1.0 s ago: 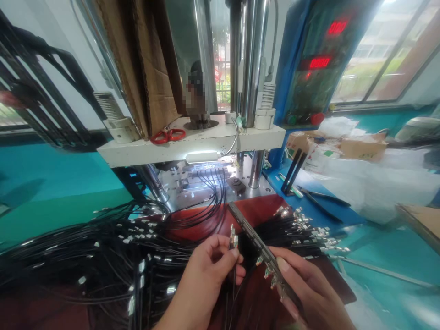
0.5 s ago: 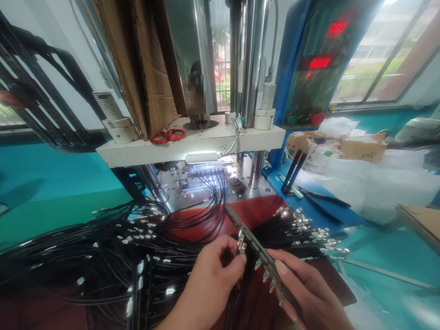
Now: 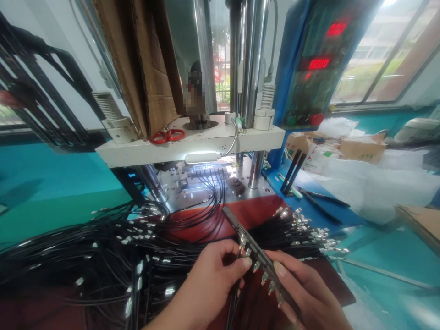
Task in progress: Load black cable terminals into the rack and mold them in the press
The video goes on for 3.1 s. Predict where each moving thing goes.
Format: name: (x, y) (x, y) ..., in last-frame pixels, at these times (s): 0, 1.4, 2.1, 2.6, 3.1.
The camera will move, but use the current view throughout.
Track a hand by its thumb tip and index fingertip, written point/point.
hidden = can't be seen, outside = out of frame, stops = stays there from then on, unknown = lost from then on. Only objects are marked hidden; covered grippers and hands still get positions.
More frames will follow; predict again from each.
bunch of black cables with metal terminals: (234, 291) (227, 290) (224, 287) (217, 288) (219, 294)
left hand: (250, 259)/(250, 264) (251, 263)/(249, 267) (238, 252)/(234, 251) (237, 245)/(235, 253) (241, 248)/(237, 257)

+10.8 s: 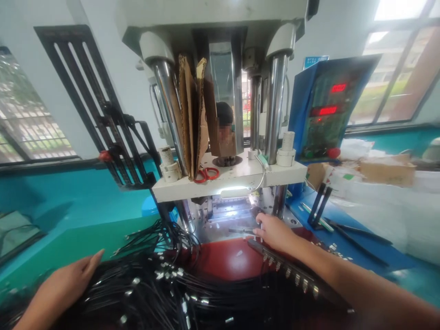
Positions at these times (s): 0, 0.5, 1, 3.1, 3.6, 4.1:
bunch of black cables with metal terminals: (272, 298) (272, 298) (279, 305) (241, 252) (243, 261) (243, 257)
thin plastic molding runner: hidden (353, 233) (416, 307) hidden hidden hidden
right hand: (257, 231)/(257, 226) (366, 241)/(366, 237) (413, 321)/(397, 302) (235, 211)/(233, 211) (228, 217)/(225, 218) (235, 213)/(232, 215)

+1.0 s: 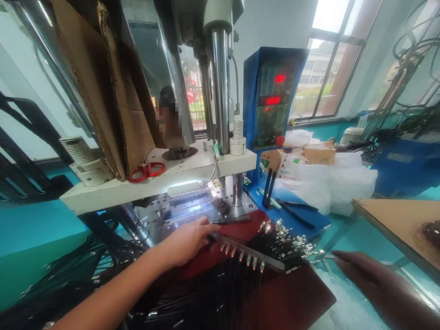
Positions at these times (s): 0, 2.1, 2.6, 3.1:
bunch of black cables with metal terminals: (236, 289) (202, 248) (204, 256) (204, 253)
left hand: (207, 238)/(219, 231) (178, 205)/(176, 200) (176, 207)/(180, 202) unknown
right hand: (325, 267)/(317, 255) (192, 208)/(191, 208) (184, 216)/(182, 217) (192, 211)/(190, 213)

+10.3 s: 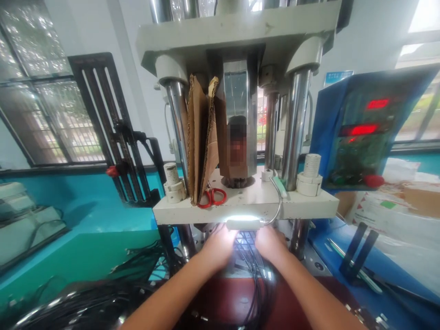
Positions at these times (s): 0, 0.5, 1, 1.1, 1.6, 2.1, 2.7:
bunch of black cables with metal terminals: (256, 270) (258, 282) (258, 286) (257, 282) (255, 286) (254, 294) (254, 300)
left hand: (237, 238)/(244, 236) (224, 302)/(238, 286) (226, 310)/(237, 293) (226, 312)/(237, 296) (227, 317)/(240, 299) (228, 319)/(241, 302) (229, 320)/(242, 302)
right hand: (255, 236)/(258, 236) (245, 233)/(247, 226) (239, 234)/(242, 226) (237, 235)/(241, 228) (231, 236)/(237, 229) (222, 238)/(231, 225) (216, 242)/(226, 227)

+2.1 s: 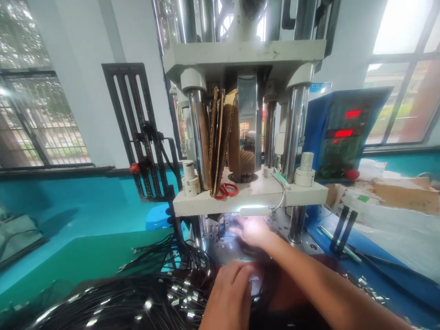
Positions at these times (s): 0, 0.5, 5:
bunch of black cables with metal terminals: (267, 270) (267, 274) (283, 283)
left hand: (249, 287)/(258, 273) (250, 289)/(259, 274) (272, 309)/(266, 289)
right hand: (232, 228)/(238, 218) (227, 232)/(234, 219) (297, 275)/(299, 273)

